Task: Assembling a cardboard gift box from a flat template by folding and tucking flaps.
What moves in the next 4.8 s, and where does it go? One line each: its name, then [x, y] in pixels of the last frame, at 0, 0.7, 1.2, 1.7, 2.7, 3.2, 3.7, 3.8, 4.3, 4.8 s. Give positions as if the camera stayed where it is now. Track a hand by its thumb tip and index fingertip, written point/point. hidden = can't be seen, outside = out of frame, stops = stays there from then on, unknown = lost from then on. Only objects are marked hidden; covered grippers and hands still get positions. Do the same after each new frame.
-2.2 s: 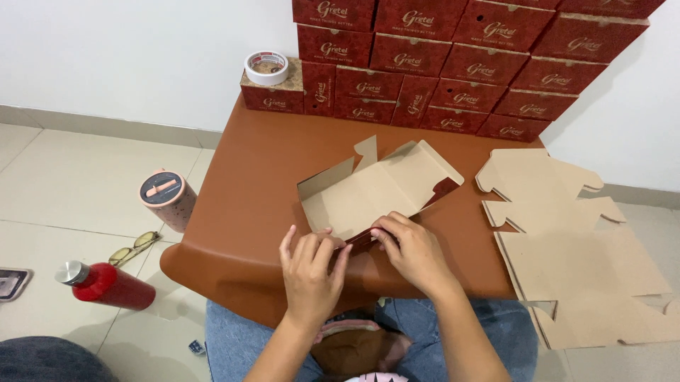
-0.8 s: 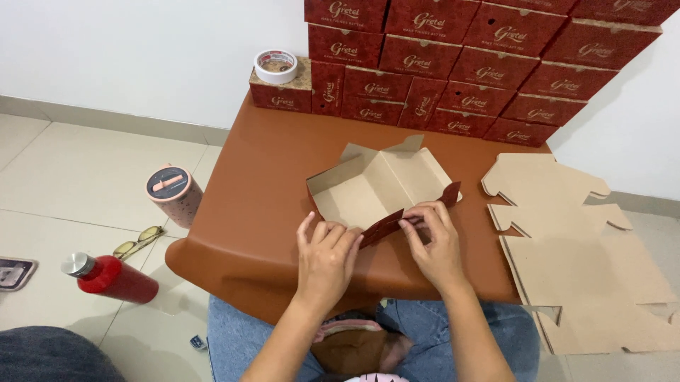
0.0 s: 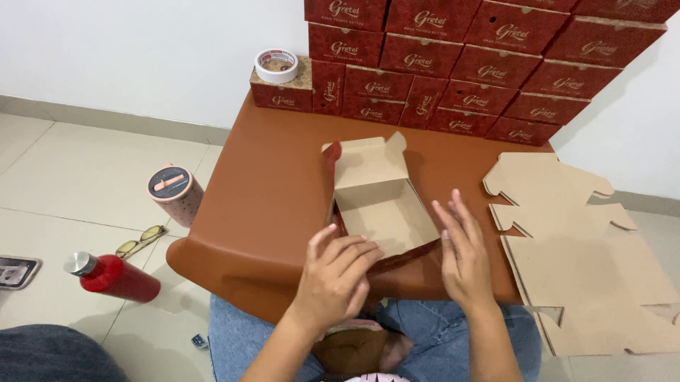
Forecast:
red and tan cardboard gift box: [379, 204] [377, 204] [377, 204] [378, 203] [375, 192] [372, 220] stops
left hand: [363, 275]/[379, 249] [358, 235]/[354, 228] [369, 240]/[364, 232] [368, 248]/[366, 236] [338, 135]/[339, 139] [344, 209]/[340, 170] [330, 229]/[336, 175] [338, 228]/[339, 182] [329, 216]/[345, 191] [333, 216]/[338, 178]
right hand: [444, 232]/[435, 206] [399, 256]/[396, 249] [397, 257]/[394, 251] [379, 263]/[378, 249] [443, 140]/[428, 140] [406, 224]/[419, 188] [414, 240]/[421, 197] [416, 238]/[425, 197] [425, 230]/[424, 207] [414, 231]/[426, 200]

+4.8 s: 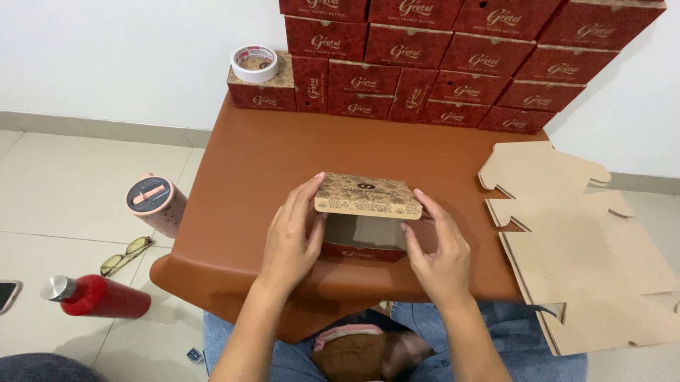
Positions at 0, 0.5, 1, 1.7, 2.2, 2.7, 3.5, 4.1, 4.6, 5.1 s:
red and tan cardboard gift box: [364, 216] [365, 218] [364, 217] [360, 211] [356, 210] [354, 213] [357, 28] outside outside outside
left hand: [321, 218]/[323, 178] [330, 229]/[329, 185] [324, 228]/[334, 206] [324, 236]/[333, 217] [325, 243]/[328, 230] [325, 244]/[328, 231] [302, 40]/outside outside outside outside
right hand: [407, 228]/[417, 195] [405, 234]/[415, 193] [407, 232]/[407, 213] [397, 241]/[392, 223] [393, 239]/[388, 224] [393, 244]/[388, 224] [399, 52]/outside outside outside [351, 84]/[383, 21]

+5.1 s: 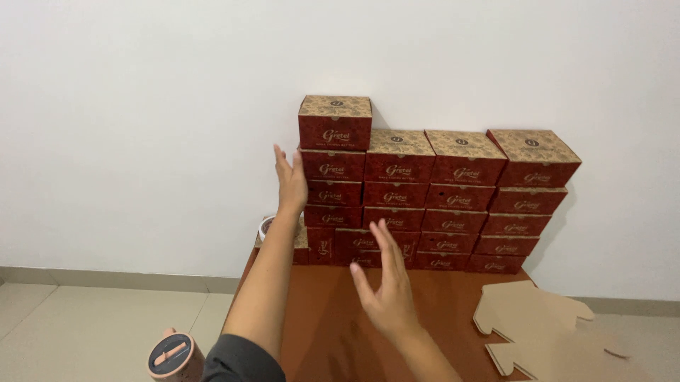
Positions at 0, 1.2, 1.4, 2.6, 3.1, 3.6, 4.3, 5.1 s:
flat cardboard box template: [552, 340] [552, 340] [552, 340] [548, 374] [531, 381] [533, 366] outside [352, 348]
left hand: [295, 152]/[275, 147] [390, 374]/[375, 333] outside/[394, 354] outside/[386, 352] outside/[380, 353] outside/[375, 347] outside outside/[376, 362]
right hand: [353, 266]/[373, 224] outside/[419, 350] outside/[419, 357] outside outside outside outside outside/[459, 363]

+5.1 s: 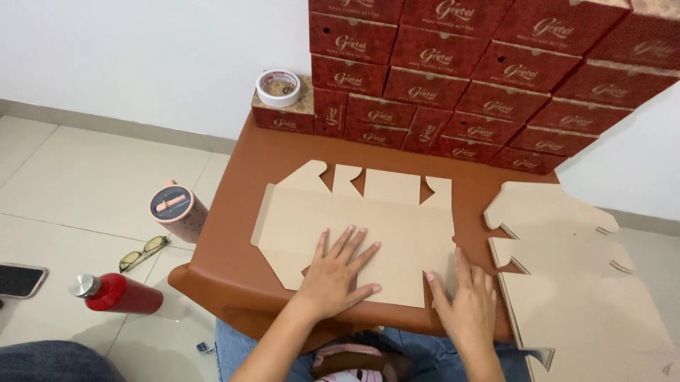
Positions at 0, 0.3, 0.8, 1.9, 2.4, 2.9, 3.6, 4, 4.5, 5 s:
flat cardboard box template: [359, 231] [349, 233] [337, 228] [340, 235] [342, 230] [339, 232] [343, 236] [358, 234] [342, 233] [345, 240]
left hand: [380, 287]/[377, 243] [384, 295]/[376, 240] [377, 300]/[394, 272] [393, 298]/[388, 278] [392, 294]/[389, 276] [392, 295]/[389, 273] [393, 299]/[392, 256] [360, 271]/[363, 242] [356, 254]/[349, 224] [357, 255]/[355, 224]
right hand: [430, 278]/[461, 254] [431, 270]/[432, 238] [402, 257]/[412, 227] [408, 294]/[424, 263] [411, 217]/[424, 200] [405, 259]/[429, 234] [411, 268]/[428, 233] [416, 261]/[431, 230] [337, 321]/[345, 274] [361, 227]/[369, 202]

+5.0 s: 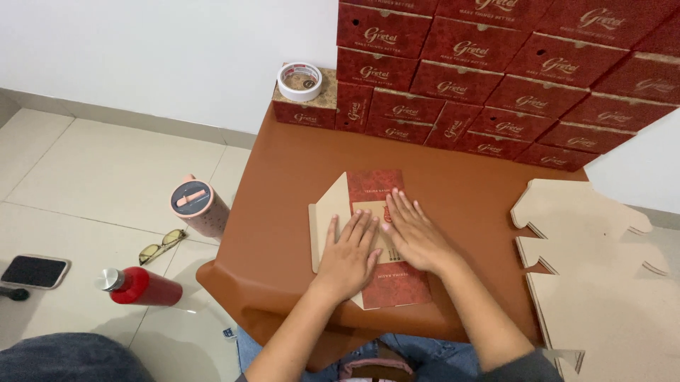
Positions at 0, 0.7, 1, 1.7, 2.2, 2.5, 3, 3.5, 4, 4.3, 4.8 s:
flat cardboard box template: [370, 236] [367, 236] [391, 250] [392, 235] [404, 215] [398, 251] [395, 237] [391, 239] [390, 238] [391, 238] [369, 223]
left hand: [379, 252]/[376, 220] [377, 250]/[371, 216] [384, 252]/[375, 205] [342, 245]/[341, 227] [355, 209]/[352, 181] [326, 257]/[356, 249] [352, 229]/[338, 214] [354, 228]/[354, 210] [351, 224]/[346, 197] [348, 223]/[344, 194] [325, 239]/[314, 226]
right hand: [383, 223]/[390, 198] [395, 308]/[411, 266] [380, 332]/[403, 297] [427, 274]/[423, 256] [456, 219]/[461, 202] [470, 272]/[447, 256] [444, 242]/[450, 233] [388, 267]/[411, 237] [370, 272]/[391, 237] [426, 288]/[448, 250] [416, 270]/[414, 252]

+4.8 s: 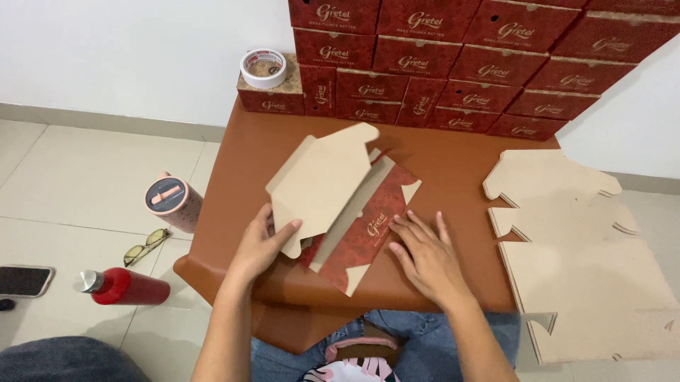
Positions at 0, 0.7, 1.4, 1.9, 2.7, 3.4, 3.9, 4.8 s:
flat cardboard box template: [342, 204] [329, 217] [359, 219] [368, 221] [368, 220] [368, 218] [365, 220] [362, 222]
left hand: [298, 223]/[288, 213] [267, 243]/[252, 237] [332, 257]/[328, 230] [325, 244]/[312, 210] [308, 251]/[304, 218] [320, 219]/[311, 188] [343, 285]/[301, 244] [317, 250]/[304, 216]
right hand: [392, 246]/[390, 229] [399, 231]/[401, 216] [403, 244]/[393, 209] [348, 262]/[353, 227] [351, 260]/[353, 226] [352, 260]/[353, 225] [353, 266]/[354, 223] [390, 300]/[394, 252]

